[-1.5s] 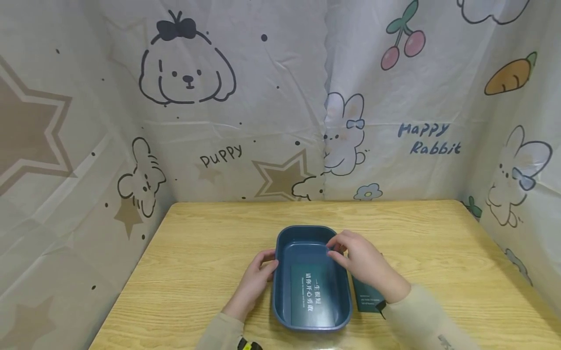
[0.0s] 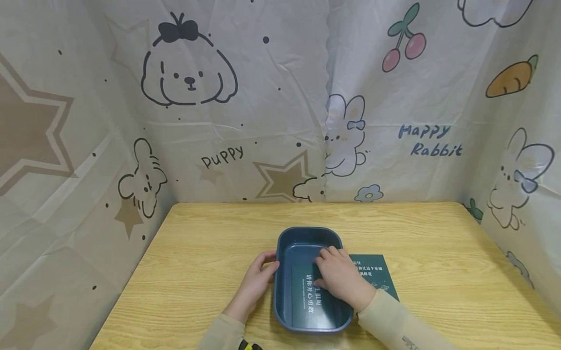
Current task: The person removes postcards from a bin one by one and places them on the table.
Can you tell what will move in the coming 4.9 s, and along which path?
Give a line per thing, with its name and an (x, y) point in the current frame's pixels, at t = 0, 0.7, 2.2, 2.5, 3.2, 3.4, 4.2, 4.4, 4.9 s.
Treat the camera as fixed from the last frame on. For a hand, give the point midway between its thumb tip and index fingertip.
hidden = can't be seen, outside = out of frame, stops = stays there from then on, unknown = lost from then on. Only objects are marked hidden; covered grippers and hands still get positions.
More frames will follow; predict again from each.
green postcard with sideways white text: (313, 296) (313, 296) (312, 292) (313, 290) (322, 271) (335, 263) (376, 266) (377, 270) (376, 277)
right hand: (307, 270) (308, 271) (308, 262) (309, 257) (322, 236) (333, 230) (370, 232) (369, 237) (367, 246)

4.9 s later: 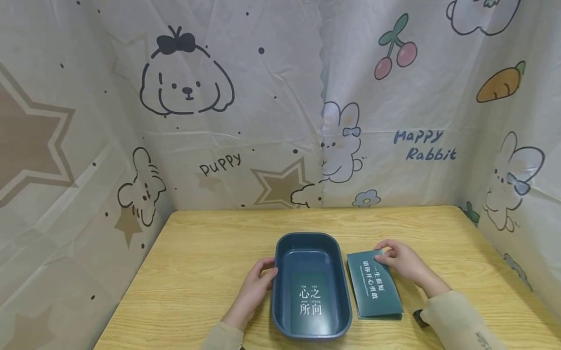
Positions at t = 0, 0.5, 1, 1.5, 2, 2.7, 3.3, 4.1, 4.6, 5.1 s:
right hand: (365, 250) (363, 253) (363, 254) (364, 256) (364, 257) (365, 259) (354, 251) (311, 262) (306, 270) (307, 274)

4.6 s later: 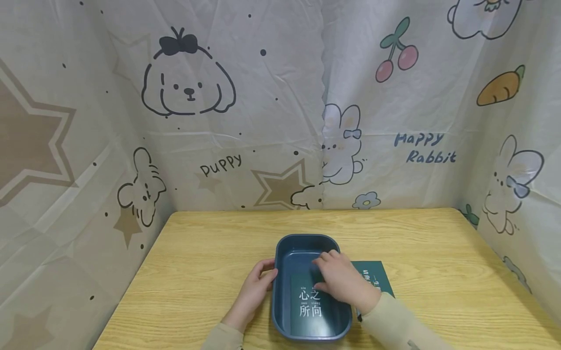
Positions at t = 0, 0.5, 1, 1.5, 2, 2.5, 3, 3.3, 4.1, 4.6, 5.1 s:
green postcard with four large characters: (311, 302) (311, 302) (311, 302) (311, 302) (312, 302) (312, 302) (311, 301) (311, 301) (311, 300) (311, 301) (319, 283)
right hand: (306, 271) (307, 276) (308, 278) (309, 279) (308, 278) (309, 279) (308, 280) (307, 278) (307, 277) (304, 268) (314, 247)

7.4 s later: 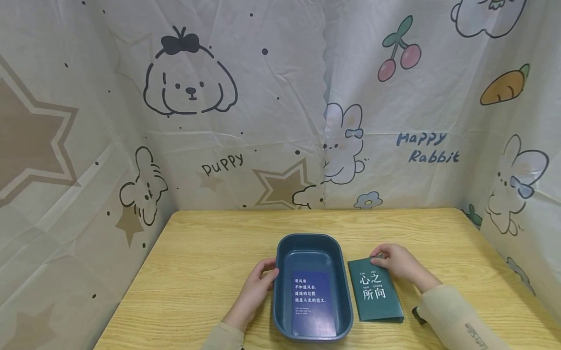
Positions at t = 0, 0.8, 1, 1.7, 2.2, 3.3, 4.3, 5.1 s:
right hand: (361, 256) (362, 259) (362, 259) (363, 259) (354, 252) (302, 272) (305, 279) (305, 279)

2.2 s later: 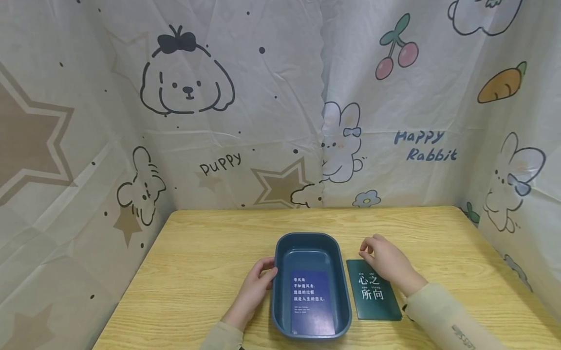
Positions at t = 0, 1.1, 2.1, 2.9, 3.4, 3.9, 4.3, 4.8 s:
right hand: (352, 250) (301, 271) (303, 278) (304, 278) (304, 278) (303, 278) (304, 278) (302, 269)

